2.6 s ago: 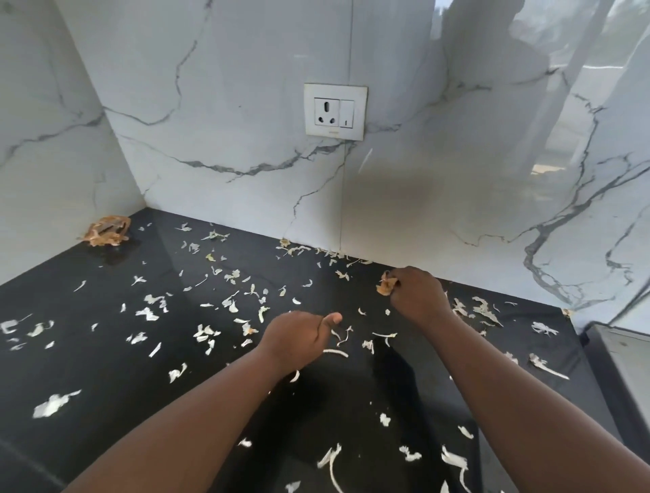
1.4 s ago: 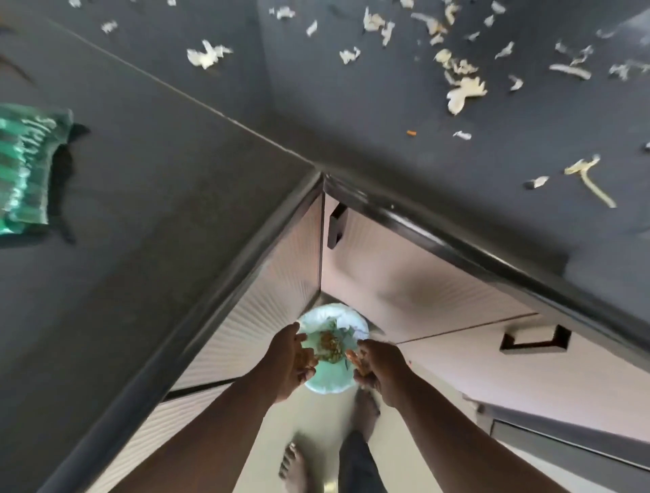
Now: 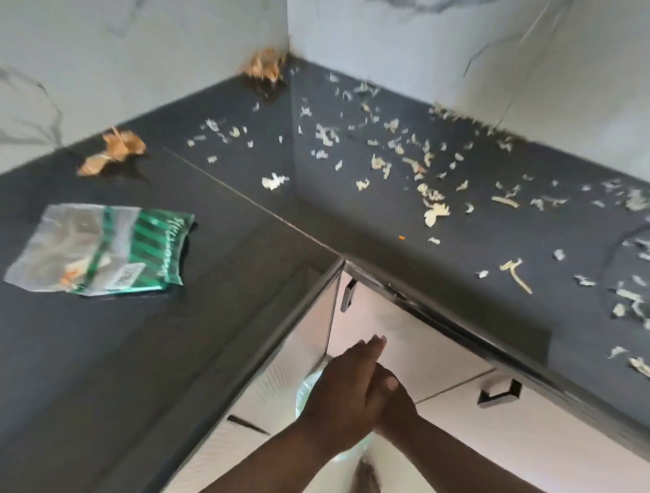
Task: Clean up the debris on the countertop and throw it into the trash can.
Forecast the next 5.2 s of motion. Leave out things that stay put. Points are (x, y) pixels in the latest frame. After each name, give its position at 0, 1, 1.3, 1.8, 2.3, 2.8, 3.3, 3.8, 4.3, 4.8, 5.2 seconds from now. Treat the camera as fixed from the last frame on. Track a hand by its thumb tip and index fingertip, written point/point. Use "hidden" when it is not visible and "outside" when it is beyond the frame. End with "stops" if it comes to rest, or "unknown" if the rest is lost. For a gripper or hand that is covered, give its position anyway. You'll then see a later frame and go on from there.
crumpled clump of orange onion peel: (264, 66) (264, 66) (264, 66) (264, 66) (249, 72) (282, 58) (363, 176) (322, 319) (358, 437) (351, 401) hidden
long orange onion peel: (114, 150) (114, 150) (114, 150) (84, 152) (88, 154) (210, 125) (307, 170) (315, 322) (321, 447) (334, 405) hidden
left hand: (392, 378)/(385, 334) (308, 111)/(258, 75) (193, 120)/(134, 92) (143, 125)/(126, 126) (146, 107)/(135, 139) (179, 52)/(184, 81) (229, 102)/(265, 129) (286, 248)/(318, 266) (315, 381)/(320, 416) (319, 372)/(329, 384) (332, 387)/(320, 395)
right hand: (351, 380)/(351, 366) (330, 132)/(334, 104) (293, 110)/(298, 82) (258, 61)/(271, 41) (249, 73)/(254, 69) (279, 23)/(275, 19) (319, 101)/(338, 154) (283, 279)/(294, 286) (373, 431)/(365, 418) (354, 384)/(367, 394) (363, 401)/(376, 401)

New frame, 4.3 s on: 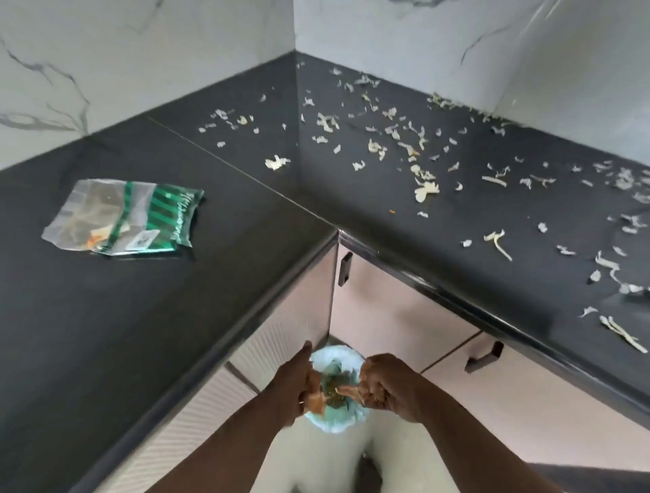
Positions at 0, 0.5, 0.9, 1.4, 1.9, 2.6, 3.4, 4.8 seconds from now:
crumpled clump of orange onion peel: (348, 391) (348, 374) hidden hidden hidden hidden hidden hidden
long orange onion peel: (316, 401) (332, 371) hidden hidden hidden hidden hidden hidden
green and clear plastic packet: (124, 217) (124, 217) (124, 217) (124, 217) (124, 217) (164, 213) (388, 352) (365, 384)
left hand: (311, 343)/(314, 372) (318, 343)/(328, 355) (330, 355)/(319, 365) (349, 304)/(351, 272) (89, 250)/(60, 216) (84, 223)/(92, 212) (343, 342)/(336, 321) (367, 391)/(365, 353)
right hand: (361, 385)/(355, 374) (351, 357)/(364, 369) (359, 372)/(372, 374) (302, 316)/(300, 296) (151, 265)/(172, 209) (169, 225)/(177, 228) (409, 393)/(409, 375) (365, 379)/(372, 372)

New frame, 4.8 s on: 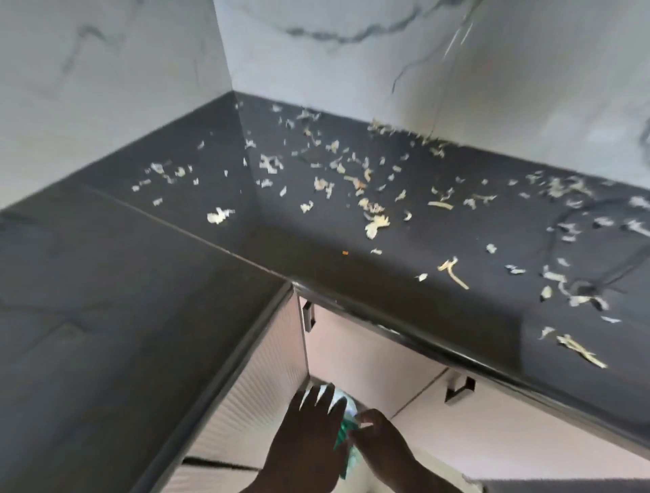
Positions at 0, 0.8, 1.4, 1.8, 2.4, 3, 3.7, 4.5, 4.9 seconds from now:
bunch of white garlic skins: (386, 198) (386, 198) (386, 198) (439, 272) (452, 278) (472, 262) (486, 253) (491, 254) (453, 232)
left hand: (345, 456)/(339, 409) (438, 379)/(397, 368) (490, 286)/(436, 253) (490, 248)/(427, 209) (475, 233)/(415, 202) (473, 232)/(415, 202) (469, 232)/(415, 202) stops
right hand: (344, 437)/(350, 427) (633, 409)/(649, 386) (554, 326)/(590, 303) (492, 242)/(533, 212) (632, 200)/(629, 187) (533, 184)/(529, 168) (552, 208)/(513, 185) (508, 204)/(458, 190) (537, 270)/(544, 212)

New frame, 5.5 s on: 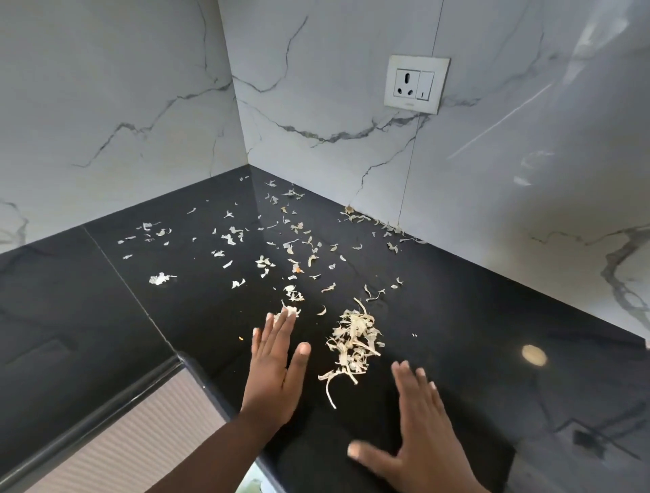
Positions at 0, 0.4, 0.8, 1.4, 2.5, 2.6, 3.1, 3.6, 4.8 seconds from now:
bunch of white garlic skins: (352, 342) (352, 342) (352, 342) (352, 342) (352, 342) (352, 342) (242, 238) (281, 253) (325, 321)
left hand: (304, 342)/(295, 308) (236, 379)/(219, 339) (151, 394)/(149, 350) (127, 301)/(130, 274) (73, 249)/(50, 235) (74, 247)/(51, 235) (86, 245)/(64, 236) (88, 246)/(65, 239) (144, 272)/(131, 256)
right hand: (350, 447)/(390, 358) (307, 402)/(347, 324) (222, 420)/(241, 372) (199, 348)/(244, 320) (83, 258)/(94, 246) (81, 248)/(92, 231) (143, 230)/(189, 214) (198, 238)/(249, 230) (284, 383)/(384, 352)

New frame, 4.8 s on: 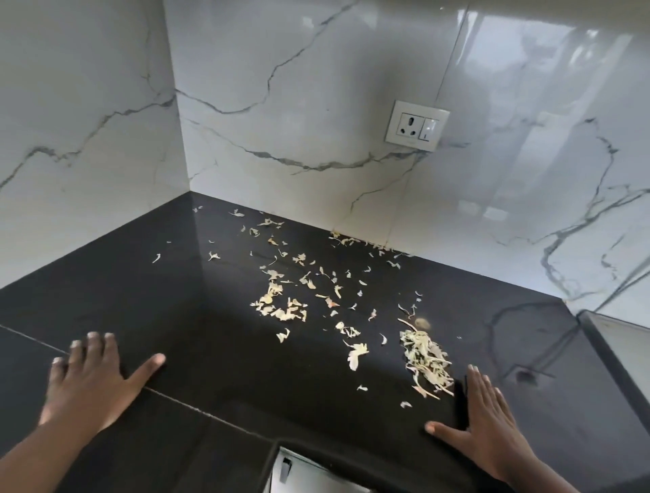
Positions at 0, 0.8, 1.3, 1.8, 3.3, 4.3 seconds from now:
bunch of white garlic skins: (425, 358) (425, 358) (395, 333) (370, 334) (363, 336) (354, 340)
left hand: (156, 355)/(105, 338) (337, 367)/(271, 334) (337, 365)/(274, 333) (332, 365)/(273, 334) (329, 358)/(272, 333) (301, 327)/(247, 313)
right hand: (428, 420)/(475, 359) (456, 336)/(467, 310) (421, 364)/(415, 304) (371, 348)/(383, 291) (401, 315)/(388, 290) (403, 261)/(398, 246)

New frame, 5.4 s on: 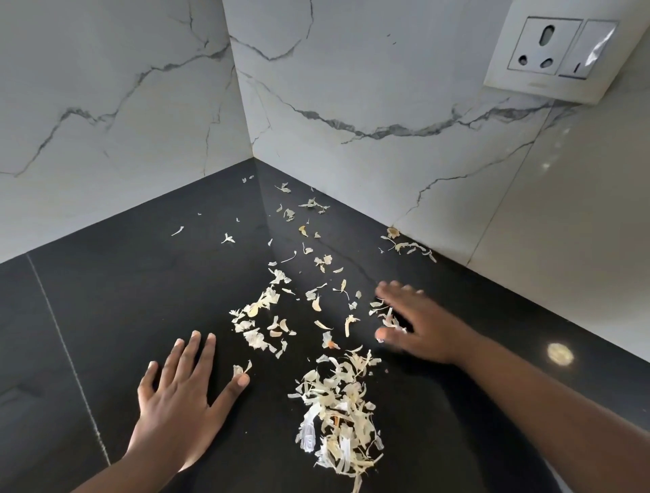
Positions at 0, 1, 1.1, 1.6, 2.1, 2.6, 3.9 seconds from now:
bunch of white garlic skins: (338, 409) (339, 412) (338, 413) (335, 423) (315, 420) (271, 384) (271, 329)
left hand: (238, 374)/(208, 326) (237, 371)/(208, 326) (237, 371)/(208, 326) (238, 371)/(205, 327) (232, 377)/(203, 332) (210, 377)/(208, 333) (214, 204)/(211, 187)
right hand: (377, 333)/(375, 285) (293, 352)/(284, 300) (281, 358)/(270, 307) (285, 379)/(296, 314) outside/(415, 400) (263, 364)/(351, 329) (341, 251)/(366, 230)

